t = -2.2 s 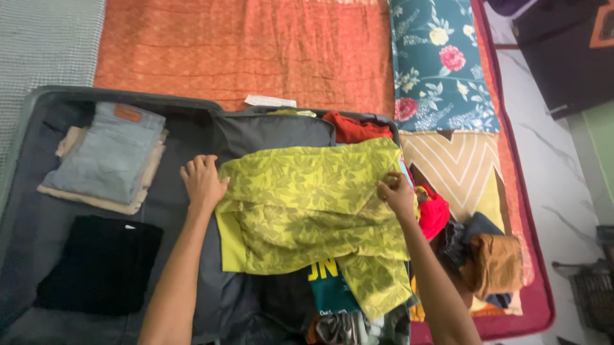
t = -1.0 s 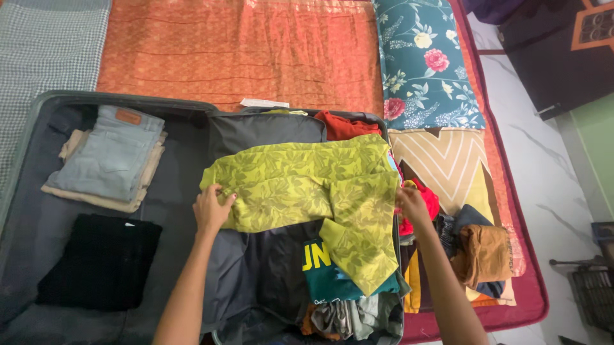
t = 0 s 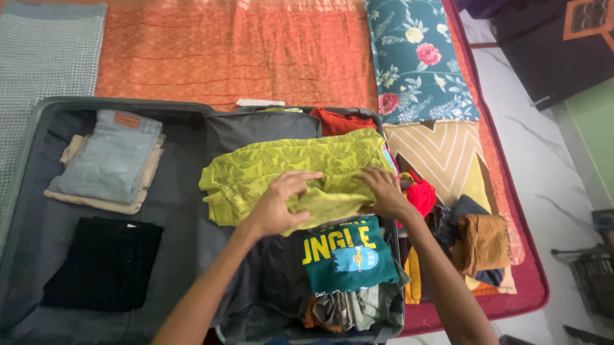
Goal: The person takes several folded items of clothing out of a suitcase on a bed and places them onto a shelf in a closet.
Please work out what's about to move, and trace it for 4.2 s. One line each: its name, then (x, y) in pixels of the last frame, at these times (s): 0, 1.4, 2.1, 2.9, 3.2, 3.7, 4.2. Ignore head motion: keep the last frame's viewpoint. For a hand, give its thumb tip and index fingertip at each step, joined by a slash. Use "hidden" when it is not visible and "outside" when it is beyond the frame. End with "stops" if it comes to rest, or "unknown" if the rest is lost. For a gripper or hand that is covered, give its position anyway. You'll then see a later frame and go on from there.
yellow-green leaf-print sweatshirt: (299, 176) (303, 184) (307, 181) (305, 180) (302, 177) (322, 174) (281, 169)
left hand: (306, 212)/(311, 191) (225, 216)/(221, 211) (253, 226)/(236, 211) (236, 209)/(219, 201) (274, 209)/(261, 193) (355, 186)/(330, 167) (294, 193)/(302, 185)
right hand: (360, 214)/(353, 175) (352, 198)/(340, 201) (365, 175)/(351, 178) (369, 171)/(372, 168) (398, 187)/(419, 188) (411, 176)/(408, 170) (280, 203)/(269, 183)

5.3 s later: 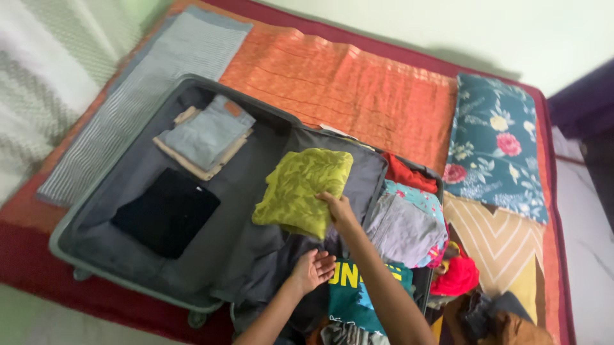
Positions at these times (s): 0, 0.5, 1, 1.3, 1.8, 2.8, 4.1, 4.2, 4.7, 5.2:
yellow-green leaf-print sweatshirt: (303, 192) (272, 264) outside outside outside hidden hidden hidden hidden hidden
left hand: (315, 244)/(327, 249) (254, 243)/(271, 237) outside outside outside unknown
right hand: (318, 196)/(317, 194) (309, 275)/(303, 267) outside/(145, 319) outside outside unknown

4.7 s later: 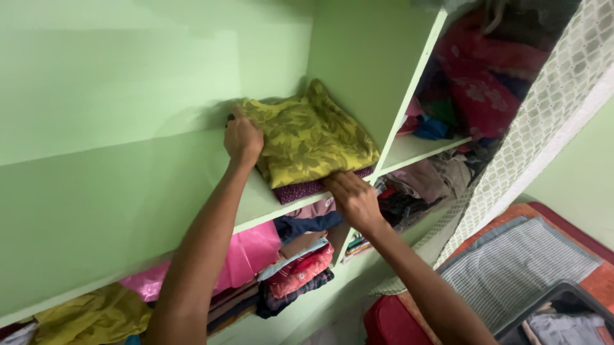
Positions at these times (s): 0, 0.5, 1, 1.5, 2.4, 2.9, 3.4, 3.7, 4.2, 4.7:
yellow-green leaf-print sweatshirt: (307, 136) (299, 143) (295, 144) (338, 152) hidden hidden hidden hidden hidden hidden
left hand: (253, 123)/(236, 108) (275, 113)/(272, 111) (291, 141)/(267, 125) (402, 223)/(383, 191) outside outside outside outside outside outside/(514, 322)
right hand: (335, 189)/(327, 181) (319, 133)/(322, 124) (316, 146)/(311, 129) (433, 288)/(452, 259) outside outside outside outside outside outside

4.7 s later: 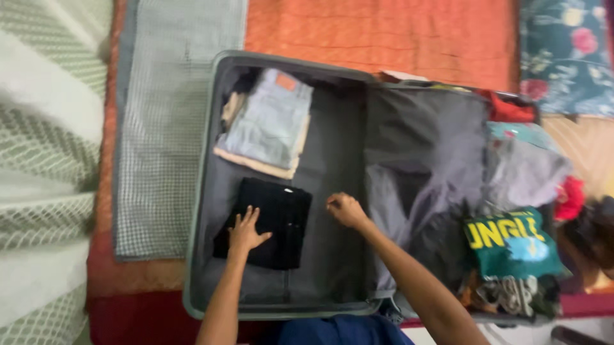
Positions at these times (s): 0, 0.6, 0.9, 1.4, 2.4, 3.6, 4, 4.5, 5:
light blue jeans: (269, 120) (275, 124) (264, 129) (326, 237) (429, 163) (455, 158) (458, 157) (417, 164) (409, 179)
left hand: (270, 236)/(256, 207) (273, 236)/(262, 208) (267, 217)/(258, 207) (282, 201)/(307, 193) (396, 190)/(389, 188) (445, 164)/(432, 173) (444, 157)/(433, 159) (282, 172)/(263, 160) (272, 202)/(258, 187)
right hand: (328, 206)/(328, 201) (285, 158)/(295, 166) (281, 153)/(279, 157) (387, 255)/(379, 250) (445, 184)/(452, 164) (562, 160)/(542, 159) (545, 157)/(525, 159) (567, 148)/(565, 149) (540, 177)/(559, 177)

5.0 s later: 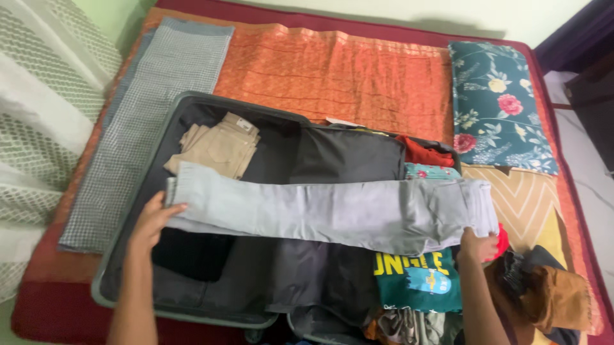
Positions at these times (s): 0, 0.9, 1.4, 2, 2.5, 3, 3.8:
light blue jeans: (334, 211) (321, 220) (315, 213) (345, 205) (396, 204) (402, 210) (412, 208)
left hand: (183, 207)/(178, 193) (177, 196)/(189, 201) (179, 194)/(187, 195) (228, 180)/(231, 181) (363, 194)/(363, 186) (330, 216)/(314, 209) (351, 208)/(349, 209)
right hand: (465, 227)/(484, 230) (203, 213)/(202, 186) (168, 230)/(174, 201) (329, 196)/(315, 195) (412, 203)/(405, 196) (480, 205)/(478, 203) (405, 205)/(407, 197)

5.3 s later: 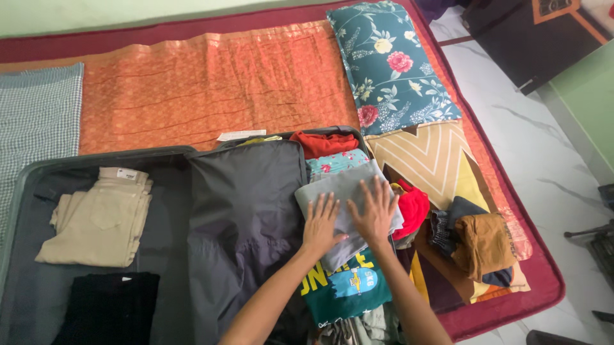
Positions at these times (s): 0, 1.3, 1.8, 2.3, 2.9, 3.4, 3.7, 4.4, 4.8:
light blue jeans: (347, 209) (356, 215) (372, 216) (282, 273) outside outside outside hidden hidden
left hand: (346, 236)/(338, 200) (334, 226)/(314, 219) (350, 243)/(345, 236) (205, 308)/(244, 273) outside outside outside unknown
right hand: (354, 202)/(368, 181) (354, 209)/(373, 187) (347, 215)/(368, 210) (334, 269)/(323, 245) outside outside unknown

